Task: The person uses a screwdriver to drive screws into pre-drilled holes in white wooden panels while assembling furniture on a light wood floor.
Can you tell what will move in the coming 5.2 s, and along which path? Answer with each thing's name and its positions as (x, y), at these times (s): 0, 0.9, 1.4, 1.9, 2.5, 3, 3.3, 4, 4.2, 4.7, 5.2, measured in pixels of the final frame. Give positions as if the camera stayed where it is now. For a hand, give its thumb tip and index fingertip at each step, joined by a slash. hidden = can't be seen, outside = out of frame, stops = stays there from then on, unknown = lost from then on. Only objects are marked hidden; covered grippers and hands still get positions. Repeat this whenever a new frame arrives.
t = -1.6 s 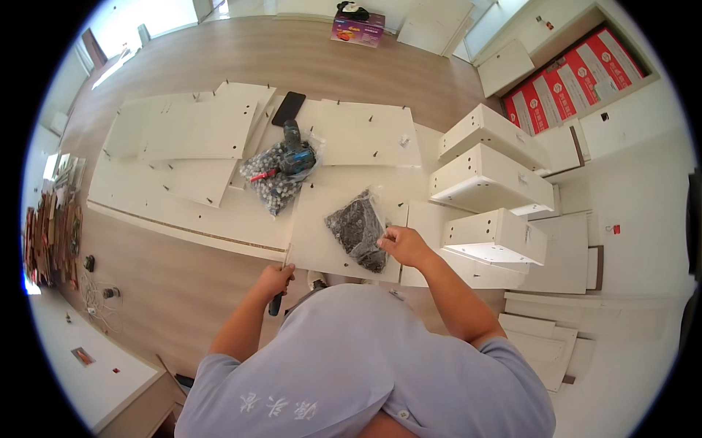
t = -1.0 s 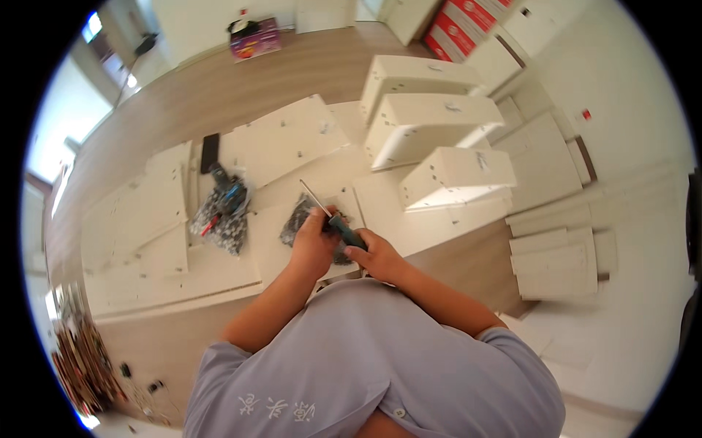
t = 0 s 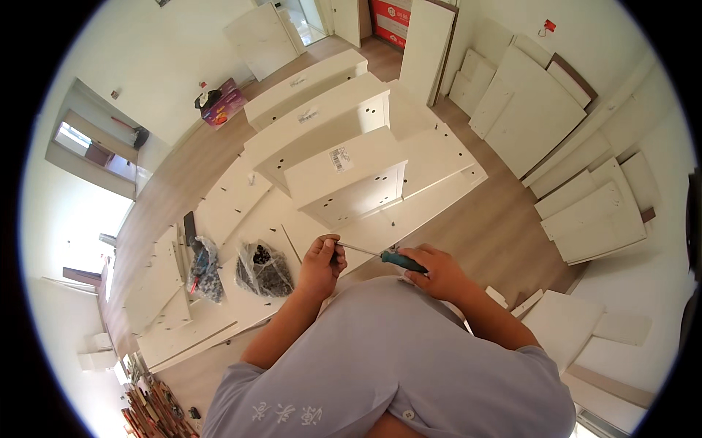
green-handled screwdriver: (386, 256) (362, 248) (358, 241) (356, 241) (384, 252) (408, 248) (404, 244) (388, 255) (388, 252) (405, 238) (402, 222)
handful of small dark metal fasteners: (335, 252) hidden hidden hidden (323, 196) (350, 204) (357, 209) (351, 214) (352, 220) hidden hidden
left hand: (329, 237)/(337, 238) (332, 163)/(331, 161) (335, 164)/(334, 161) (337, 165)/(336, 162) (323, 175)/(334, 188) (353, 183)/(358, 188) (361, 185)/(363, 190) (346, 192)/(356, 190) (350, 197)/(359, 196) (327, 178)/(336, 168) (350, 165)/(346, 144)
right hand: (407, 276)/(402, 252) (367, 265)/(371, 255) (375, 256)/(361, 255) (350, 265)/(352, 252) (385, 284)/(390, 258) (415, 277)/(415, 253) (407, 274)/(410, 249) (389, 285)/(395, 259) (390, 280)/(401, 259) (404, 263)/(416, 250) (404, 248)/(414, 235)

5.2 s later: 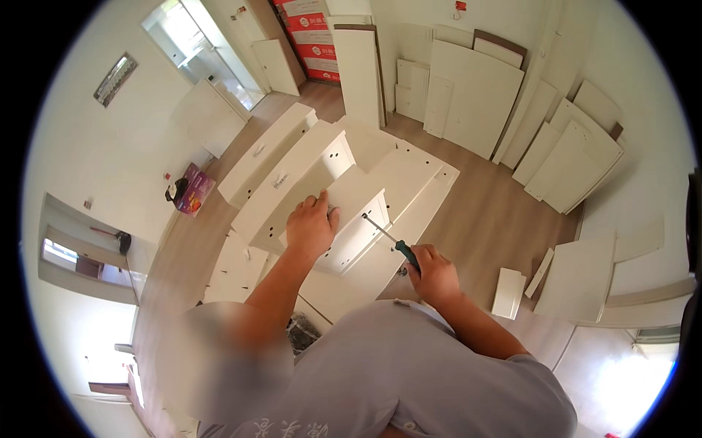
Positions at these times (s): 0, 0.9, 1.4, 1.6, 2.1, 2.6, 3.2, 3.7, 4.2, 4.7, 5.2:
green-handled screwdriver: (399, 244) (394, 245) (427, 272) (427, 274) (426, 268) (423, 265) (423, 267) (425, 264) (406, 238) stops
left hand: (334, 211)/(323, 194) (323, 211)/(318, 197) (352, 280)/(361, 287) (371, 282)/(374, 282) (371, 284)/(371, 282) (362, 271)/(371, 271) (375, 264)/(381, 262) (385, 253)/(387, 247) (315, 205)/(306, 199) (323, 212)/(312, 212) (324, 211)/(315, 207)
right hand: (409, 266)/(414, 251) (403, 265)/(393, 261) (441, 292)/(433, 272) (442, 291)/(432, 274) (444, 283)/(433, 267) (442, 278)/(430, 262) (443, 281)/(429, 265) (445, 279)/(436, 259) (417, 257)/(417, 238) (414, 255)/(413, 237) (402, 259)/(408, 246)

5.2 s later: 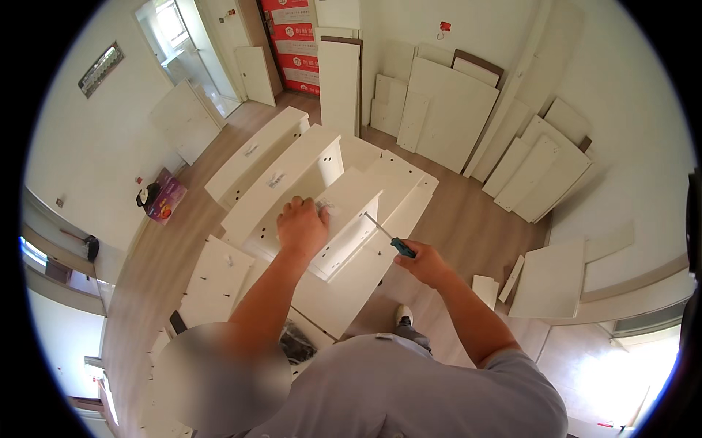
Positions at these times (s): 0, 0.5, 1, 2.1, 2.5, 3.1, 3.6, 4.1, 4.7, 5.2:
green-handled screwdriver: (395, 241) (363, 314) (355, 315) (368, 291) (359, 286) (359, 281) (372, 294) (390, 305) (382, 313) (365, 310)
handful of small dark metal fasteners: hidden hidden hidden hidden hidden hidden hidden hidden (258, 324) (275, 317)
left hand: (320, 211)/(311, 207) (280, 286)/(287, 284) (311, 311)/(311, 308) (295, 270)/(289, 262) (323, 242)/(308, 208) (323, 245)/(308, 210) (297, 258)/(289, 247) (285, 329)/(279, 324) (253, 318)/(256, 314) (269, 305)/(271, 308)
right hand: (396, 259)/(399, 247) (376, 334)/(370, 310) (372, 326)/(362, 310) (381, 311)/(384, 293) (370, 302)/(368, 293) (366, 303)/(365, 282) (377, 315)/(372, 301) (393, 326)/(392, 311) (387, 333)/(387, 313) (375, 331)/(370, 310)

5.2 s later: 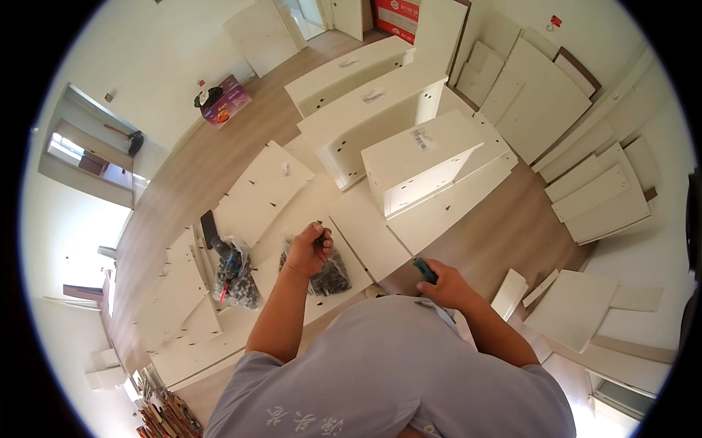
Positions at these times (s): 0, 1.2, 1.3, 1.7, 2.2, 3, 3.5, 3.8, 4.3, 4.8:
green-handled screwdriver: (417, 262) (419, 249) (417, 243) (410, 241) (416, 237) (413, 268) (420, 255) (422, 254) (429, 247) (413, 242)
handful of small dark metal fasteners: (320, 241) (388, 225) (388, 224) (353, 227) (349, 234) (342, 245) (376, 239) (385, 239) (396, 228) hidden
left hand: (318, 226)/(320, 230) (387, 213)/(392, 215) (388, 214)/(392, 214) (351, 203)/(350, 220) (418, 152)/(393, 162) (342, 227)/(350, 232) (378, 223)/(380, 225) (387, 223)/(390, 226) (399, 212)/(402, 217) (347, 200)/(351, 206)
right hand: (420, 287)/(420, 264) (426, 268)/(428, 253) (423, 262)/(426, 247) (412, 260)/(419, 245) (416, 256)/(424, 241) (420, 291)/(420, 271) (431, 275)/(426, 256) (430, 273)/(428, 254) (437, 264)/(438, 248) (416, 258)/(417, 249)

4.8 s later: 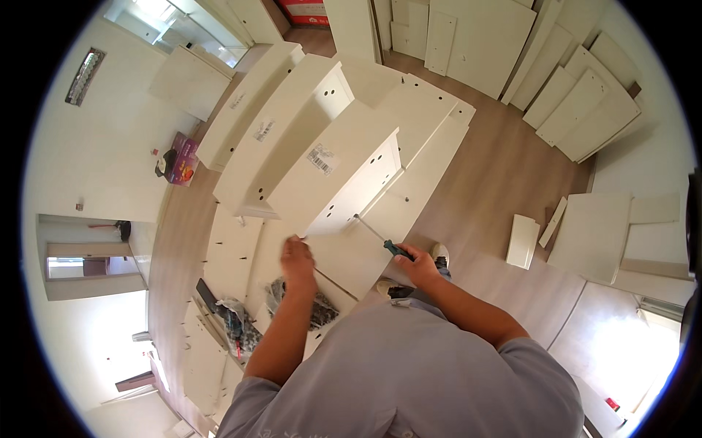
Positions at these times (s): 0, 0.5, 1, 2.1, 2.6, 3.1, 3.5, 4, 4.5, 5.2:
green-handled screwdriver: (387, 244) (384, 241) (384, 241) (436, 238) (424, 225) (410, 215) (407, 215) (410, 211) (410, 206) (434, 221)
left hand: (297, 236)/(304, 239) (326, 173)/(324, 172) (324, 173)/(322, 172) (379, 231)/(389, 231) (377, 203)/(386, 203) (352, 206)/(353, 201) (320, 155)/(303, 151) (320, 158)/(302, 152) (320, 156)/(301, 151) (289, 191)/(288, 177)
right hand: (395, 260)/(395, 249) (396, 256)/(398, 240) (386, 266)/(383, 249) (457, 253)/(440, 234) (440, 237)/(434, 228) (420, 224)/(411, 228) (422, 219)/(416, 227) (419, 222)/(422, 211) (414, 219)/(419, 207) (438, 238)/(442, 237)

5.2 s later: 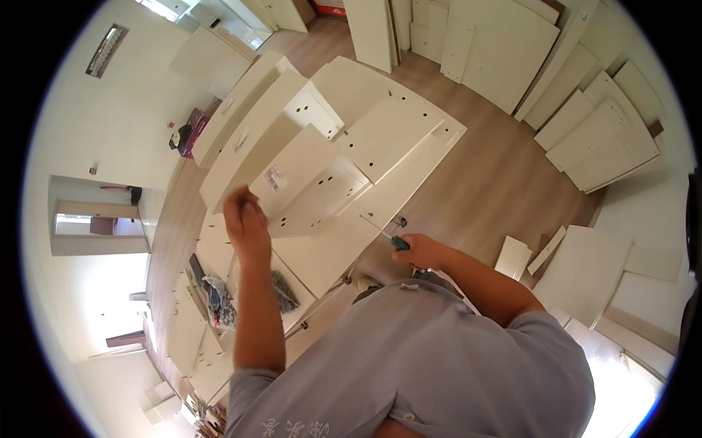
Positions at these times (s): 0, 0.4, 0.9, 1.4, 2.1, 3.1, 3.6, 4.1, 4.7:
green-handled screwdriver: (394, 240) (389, 261) (383, 256) (383, 257) (387, 250) (379, 223) (370, 222) (369, 223) (456, 262)
small white drawer box with barcode label: (301, 186) (301, 186) (301, 186) (301, 186) (301, 186) (299, 186) (300, 184) (299, 186) (299, 209)
left hand: (250, 202)/(251, 189) (324, 241)/(324, 239) (338, 233)/(337, 234) (330, 230)/(329, 232) (338, 224)/(337, 225) (283, 169)/(269, 165) (282, 168)/(270, 162) (288, 173)/(267, 159) (280, 240)/(267, 183)
right hand: (394, 257)/(400, 256) (396, 279)/(401, 269) (388, 272)/(393, 262) (387, 271)/(391, 264) (390, 265)/(395, 257) (378, 233)/(382, 229) (373, 224)/(369, 232) (368, 217)/(369, 235) (449, 249)/(451, 261)

